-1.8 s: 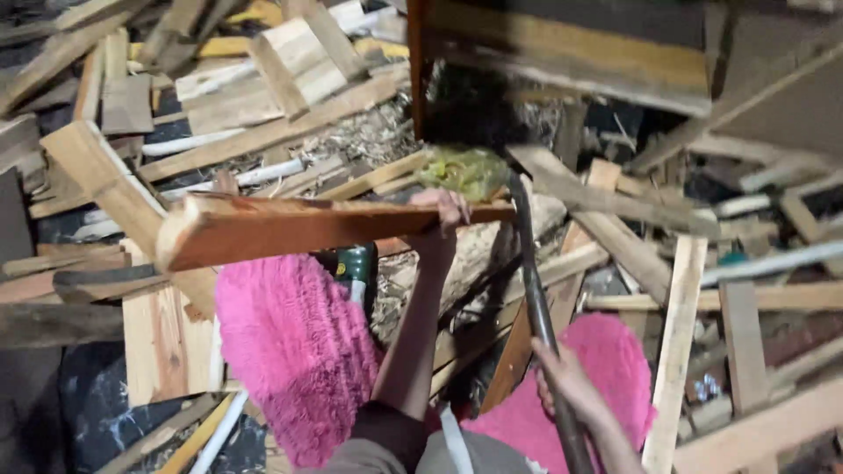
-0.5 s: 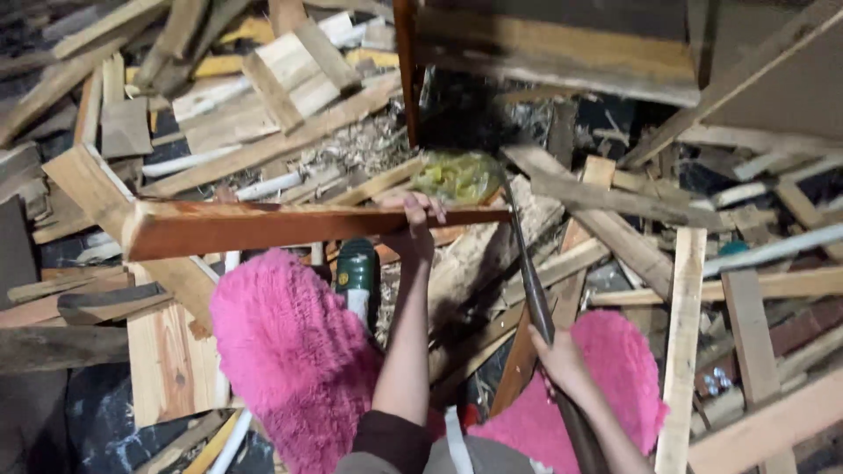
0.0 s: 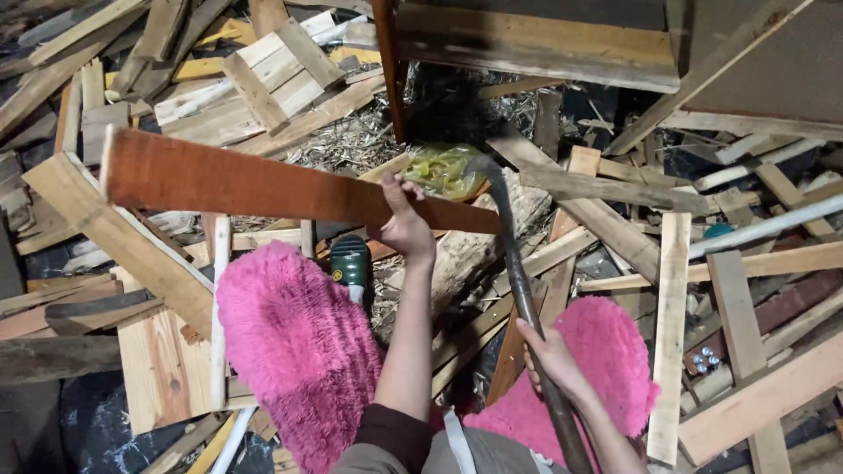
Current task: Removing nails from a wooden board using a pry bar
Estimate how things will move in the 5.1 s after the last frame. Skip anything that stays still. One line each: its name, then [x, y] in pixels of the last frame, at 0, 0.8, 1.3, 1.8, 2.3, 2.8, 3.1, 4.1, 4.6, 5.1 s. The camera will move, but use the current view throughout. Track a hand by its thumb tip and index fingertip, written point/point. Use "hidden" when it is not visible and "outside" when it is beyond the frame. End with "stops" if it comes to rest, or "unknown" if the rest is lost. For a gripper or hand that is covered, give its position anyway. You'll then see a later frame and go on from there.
reddish-brown wooden board: [303, 192] [298, 227] [287, 169] [296, 142] [319, 189] [302, 204] [303, 201] [287, 212] [293, 212] [292, 216]
dark metal pry bar: [527, 309] [527, 309] [527, 310] [550, 293] [528, 305] [564, 267] [521, 297] [542, 296] [539, 298] [610, 220]
left hand: [394, 181]/[398, 169] [382, 193]/[394, 180] [388, 188]/[384, 167] [403, 152]/[395, 128] [416, 173]/[422, 163] [393, 176]/[408, 181] [390, 174]/[388, 172] [354, 174]/[359, 179] [361, 172]/[364, 176] [361, 174]/[370, 179]
right hand: [522, 323]/[526, 347] [528, 324]/[529, 350] [527, 347]/[531, 362] [545, 328]/[548, 326] [524, 332]/[529, 346] [552, 308]/[550, 316] [524, 320]/[523, 329] [539, 318]/[541, 342] [534, 325]/[538, 342] [586, 286]/[594, 311]

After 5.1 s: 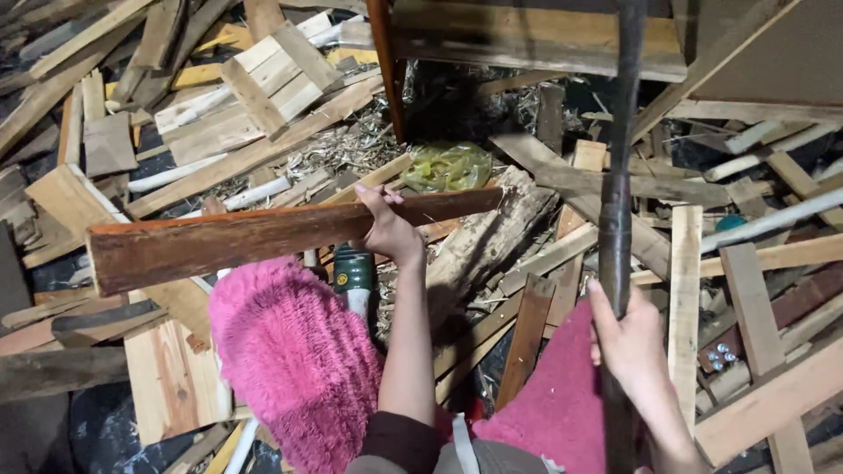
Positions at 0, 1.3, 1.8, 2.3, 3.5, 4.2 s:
reddish-brown wooden board: [296, 230] [299, 245] [281, 245] [281, 232] [282, 227] [270, 229]
dark metal pry bar: [615, 224] [534, 314] [606, 240] [529, 315] [528, 309] [529, 318]
left hand: [363, 186]/[372, 190] [390, 206]/[380, 206] [373, 225]/[359, 209] [353, 205]/[370, 197] [350, 210]/[374, 193] [360, 210]/[374, 192]
right hand: [593, 291]/[602, 316] [529, 329]/[538, 351] [585, 317]/[588, 328] [522, 328]/[524, 349] [523, 336]/[520, 338] [530, 342]/[532, 356]

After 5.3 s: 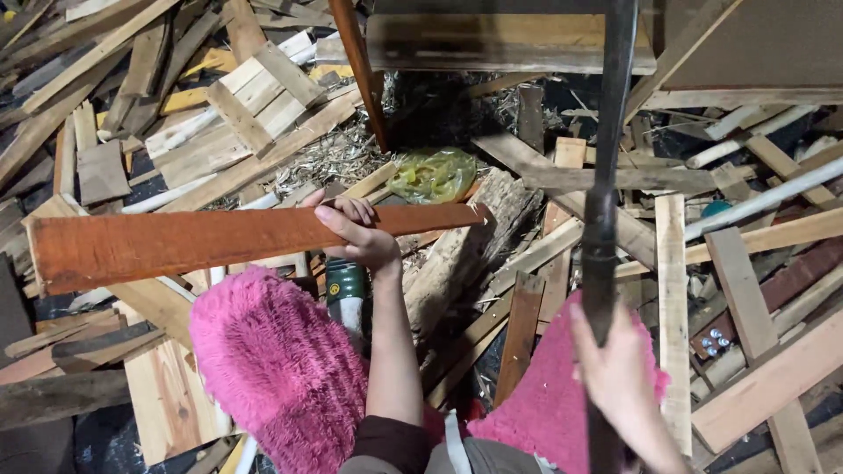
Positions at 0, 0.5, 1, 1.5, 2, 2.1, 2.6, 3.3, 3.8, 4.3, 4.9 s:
reddish-brown wooden board: [258, 234] [286, 235] [252, 248] [272, 231] [274, 228] [277, 225] [281, 172] [271, 143] [271, 156] [279, 188] [270, 207]
dark metal pry bar: [599, 230] [545, 293] [611, 220] [523, 312] [587, 235] [538, 320] [563, 260] [540, 284] [529, 309] stops
left hand: [320, 208]/[327, 190] [319, 208]/[320, 191] [322, 213]/[343, 193] [349, 202]/[361, 198] [348, 198]/[359, 189] [350, 199]/[363, 191] [348, 164]/[357, 151] [346, 143]/[366, 143] [331, 144]/[369, 155] [330, 176]/[352, 158] [322, 189]/[353, 181]
right hand: [575, 313]/[578, 310] [542, 328]/[537, 327] [597, 328]/[603, 323] [522, 342]/[524, 341] [569, 314]/[581, 304] [535, 335]/[539, 321] [560, 317]/[558, 324] [540, 331]/[538, 335] [527, 339]/[532, 347] [521, 332]/[523, 350] [521, 329]/[525, 347]

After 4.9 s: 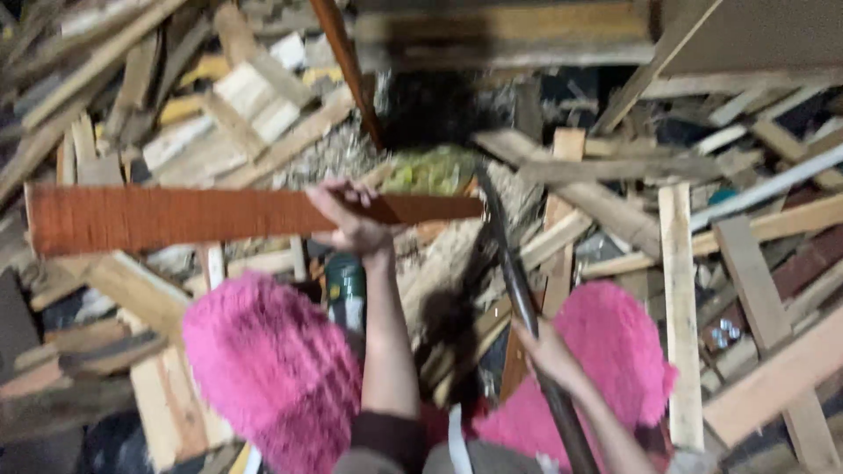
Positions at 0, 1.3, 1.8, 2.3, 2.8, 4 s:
reddish-brown wooden board: [257, 213] [257, 224] [274, 224] [278, 229] [278, 209] [272, 226]
dark metal pry bar: [523, 303] [540, 300] [599, 219] [530, 307] [527, 303] [614, 217]
left hand: [308, 193]/[340, 184] [311, 201]/[342, 199] [315, 207]/[344, 201] [294, 211]/[328, 210] [354, 179]/[345, 167] [319, 190]/[341, 199]
right hand: [518, 325]/[523, 343] [544, 352]/[551, 329] [583, 309]/[598, 302] [531, 331]/[529, 347] [521, 323]/[527, 321] [596, 295]/[611, 288]

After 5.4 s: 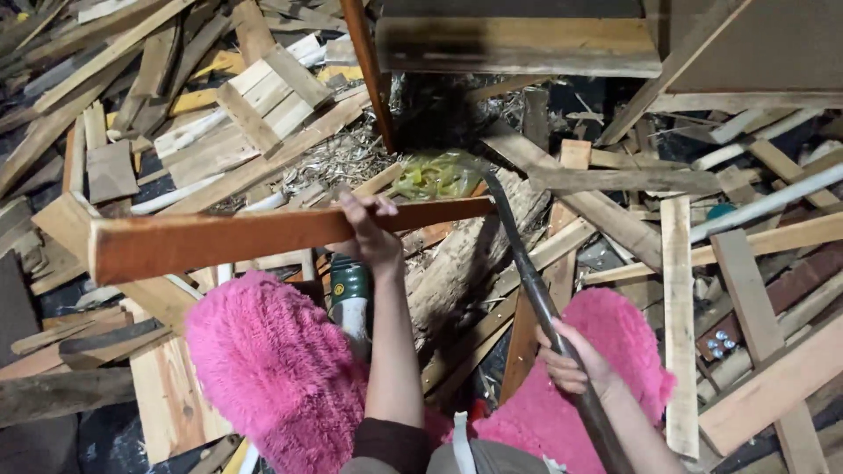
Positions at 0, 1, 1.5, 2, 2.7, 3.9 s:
reddish-brown wooden board: [292, 230] [296, 226] [282, 193] [286, 193] [300, 223] [293, 207]
left hand: [357, 203]/[355, 200] [342, 192]/[338, 190] [342, 202]/[336, 185] [345, 168]/[329, 159] [329, 190]/[356, 207] [314, 175]/[330, 185]
right hand: [552, 322]/[552, 343] [530, 331]/[536, 353] [540, 344]/[538, 335] [555, 361]/[556, 356] [551, 341]/[561, 328] [536, 349]/[549, 300]

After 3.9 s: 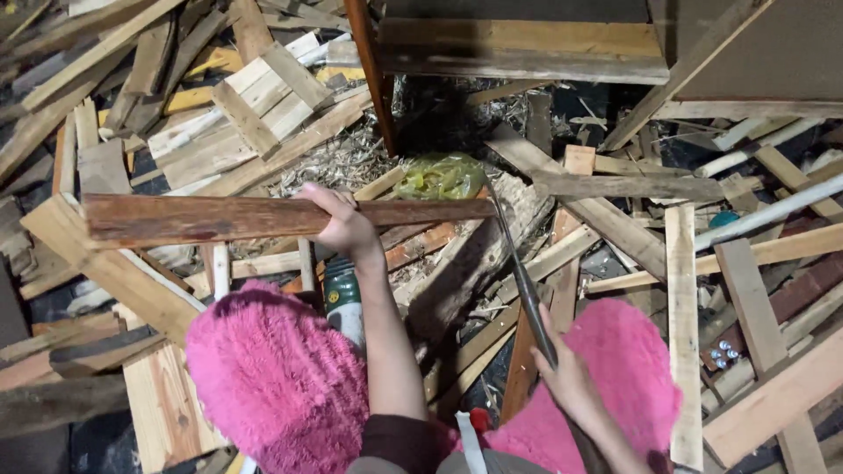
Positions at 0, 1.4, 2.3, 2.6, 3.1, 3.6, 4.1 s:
reddish-brown wooden board: [290, 217] [296, 253] [297, 254] [313, 255] [298, 247] [291, 257] [279, 235]
dark metal pry bar: [535, 313] [525, 316] [621, 227] [534, 316] [542, 286] [526, 318] [592, 234]
left hand: [311, 184]/[328, 193] [320, 218]/[337, 222] [339, 221]/[345, 228] [378, 226]/[368, 227] [312, 225]/[325, 207] [321, 233]/[329, 212] [309, 205]/[305, 196]
right hand: [537, 353]/[550, 304] [527, 364]/[533, 329] [596, 319]/[614, 314] [537, 355]/[541, 350] [543, 344]/[548, 331] [529, 357]/[531, 343] [577, 317]/[588, 314]

